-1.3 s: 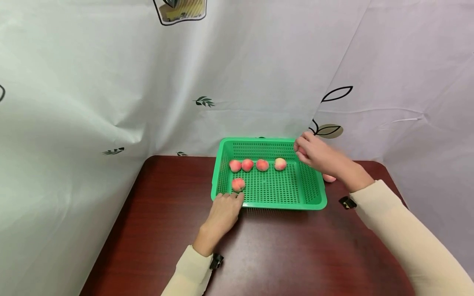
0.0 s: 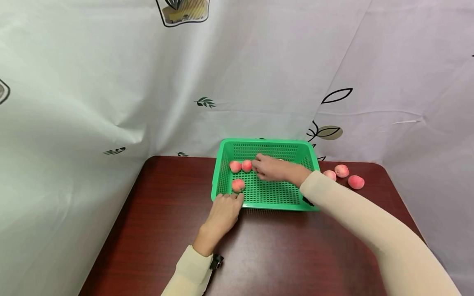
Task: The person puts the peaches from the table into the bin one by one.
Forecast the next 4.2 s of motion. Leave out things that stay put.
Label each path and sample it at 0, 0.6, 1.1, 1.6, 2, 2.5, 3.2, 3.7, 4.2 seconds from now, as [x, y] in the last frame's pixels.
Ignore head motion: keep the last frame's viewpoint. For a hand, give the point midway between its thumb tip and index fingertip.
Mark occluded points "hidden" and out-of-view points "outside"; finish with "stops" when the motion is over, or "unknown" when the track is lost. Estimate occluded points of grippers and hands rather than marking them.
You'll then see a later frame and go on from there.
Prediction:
right hand: [255, 175] [251, 183] [249, 180] [252, 181] [251, 185] [246, 187] [247, 186] [251, 186] [250, 183]

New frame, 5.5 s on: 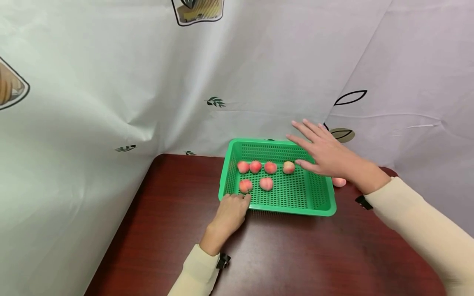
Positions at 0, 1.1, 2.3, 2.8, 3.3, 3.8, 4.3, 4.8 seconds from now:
pink peach: [339, 181] [339, 181] hidden hidden hidden hidden [343, 176] [347, 165]
right hand: [291, 150] [340, 159] [324, 182] [324, 181] [326, 183] [328, 185] [339, 180] [339, 165]

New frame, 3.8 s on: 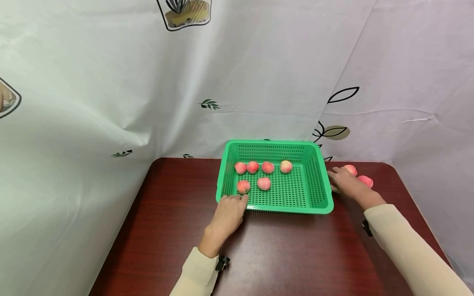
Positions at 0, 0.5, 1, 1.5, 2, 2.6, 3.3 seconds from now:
pink peach: hidden [340, 173] [342, 162] [323, 161] [298, 167] [283, 170] [276, 178]
right hand: [326, 183] [336, 177] [335, 163] [314, 162] [290, 172] [277, 176] [270, 187]

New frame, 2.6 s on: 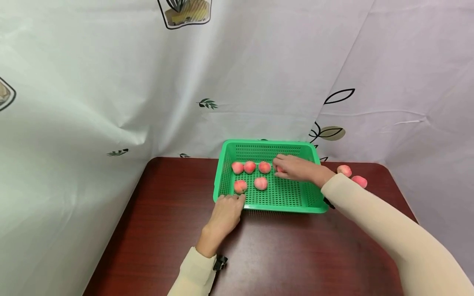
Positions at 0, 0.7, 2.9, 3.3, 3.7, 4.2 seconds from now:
pink peach: [280, 169] [274, 178] [270, 182] stops
right hand: [274, 176] [267, 187] [269, 184] [266, 170] [275, 159] [294, 154]

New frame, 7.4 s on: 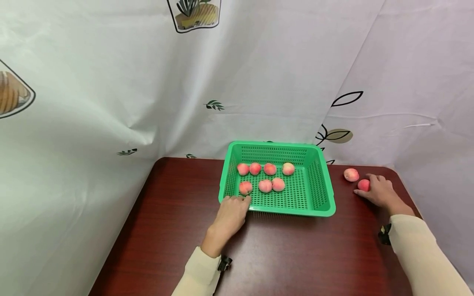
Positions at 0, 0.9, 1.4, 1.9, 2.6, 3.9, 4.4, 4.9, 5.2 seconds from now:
deep red peach: [364, 185] [364, 185] [369, 185] [373, 178] [358, 166] [302, 167] [297, 172] [294, 177] [296, 179]
right hand: [364, 184] [362, 186] [367, 188] [370, 180] [353, 166] [297, 170] [292, 178] [291, 183] [292, 183]

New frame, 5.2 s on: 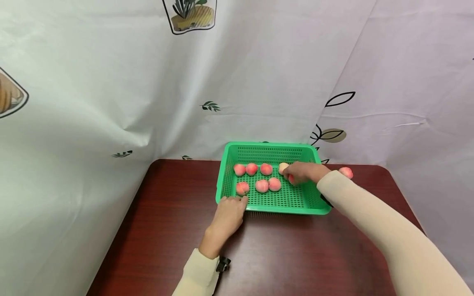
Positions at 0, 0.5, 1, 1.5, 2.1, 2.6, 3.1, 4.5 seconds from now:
right hand: [288, 182] [287, 182] [287, 184] [284, 182] [281, 166] [289, 153] [309, 148] [343, 164]

